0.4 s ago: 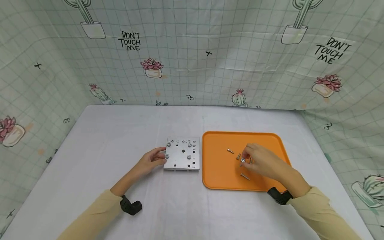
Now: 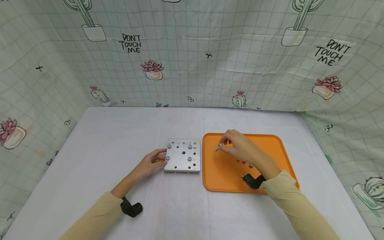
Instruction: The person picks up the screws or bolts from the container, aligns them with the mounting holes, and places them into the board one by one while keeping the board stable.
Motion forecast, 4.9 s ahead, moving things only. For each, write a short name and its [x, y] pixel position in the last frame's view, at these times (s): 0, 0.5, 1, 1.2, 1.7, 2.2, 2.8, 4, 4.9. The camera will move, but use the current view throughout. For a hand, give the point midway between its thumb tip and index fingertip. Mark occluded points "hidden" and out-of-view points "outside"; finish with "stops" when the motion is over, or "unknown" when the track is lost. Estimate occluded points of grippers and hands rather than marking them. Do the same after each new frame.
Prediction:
long thick silver bolt: [219, 147] [197, 140] [196, 140] stops
medium thick silver bolt: [251, 165] [251, 165] [251, 165] [251, 165] [251, 165] [251, 165] [251, 165] [250, 164] [206, 152]
right hand: [221, 147] [199, 138] [197, 139] [197, 140] [196, 144] [218, 140] [249, 160] [248, 166] [208, 152]

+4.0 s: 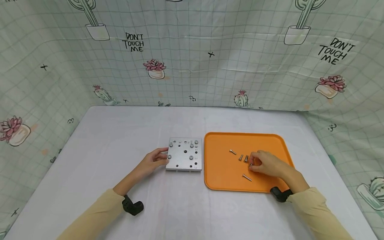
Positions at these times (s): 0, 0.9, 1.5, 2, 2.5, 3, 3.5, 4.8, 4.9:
medium thick silver bolt: [251, 163] [207, 151] [197, 150] stops
right hand: [250, 165] [210, 151] [198, 151] [198, 152] [226, 146] [247, 153] [246, 159] stops

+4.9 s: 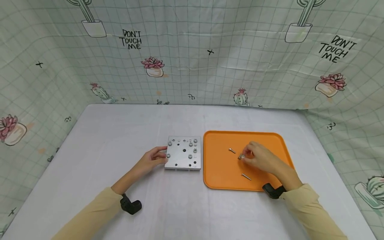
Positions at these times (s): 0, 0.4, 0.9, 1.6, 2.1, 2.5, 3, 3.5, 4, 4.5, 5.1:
short thick silver bolt: [242, 157] [229, 154] [210, 153] [195, 159] [195, 161] stops
right hand: [244, 157] [230, 155] [211, 154] [197, 158] [196, 161] [196, 164] [204, 159] [233, 153] [243, 163] [243, 175] [241, 173]

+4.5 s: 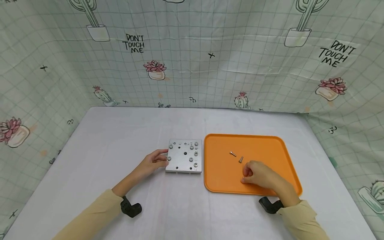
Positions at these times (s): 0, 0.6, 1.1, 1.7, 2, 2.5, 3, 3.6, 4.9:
long thin silver screw: [244, 178] [241, 176] [229, 162] [193, 149] [187, 149] [185, 152] stops
right hand: [244, 177] [241, 175] [229, 163] [195, 150] [189, 150] [187, 152] [189, 152] [217, 145] [241, 160]

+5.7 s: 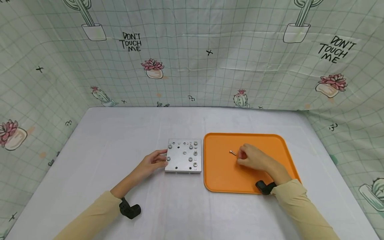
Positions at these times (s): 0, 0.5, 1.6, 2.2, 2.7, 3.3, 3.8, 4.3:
short small silver screw: [238, 158] [225, 157] [190, 166] stops
right hand: [240, 159] [227, 157] [193, 166] [193, 165] [205, 156] [226, 146] [231, 150] [231, 151]

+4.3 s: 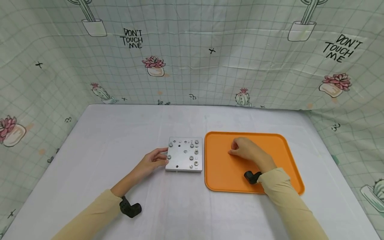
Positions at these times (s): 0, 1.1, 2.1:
small thin silver screw: [230, 152] [222, 152] [177, 164]
right hand: [232, 150] [224, 151] [180, 163]

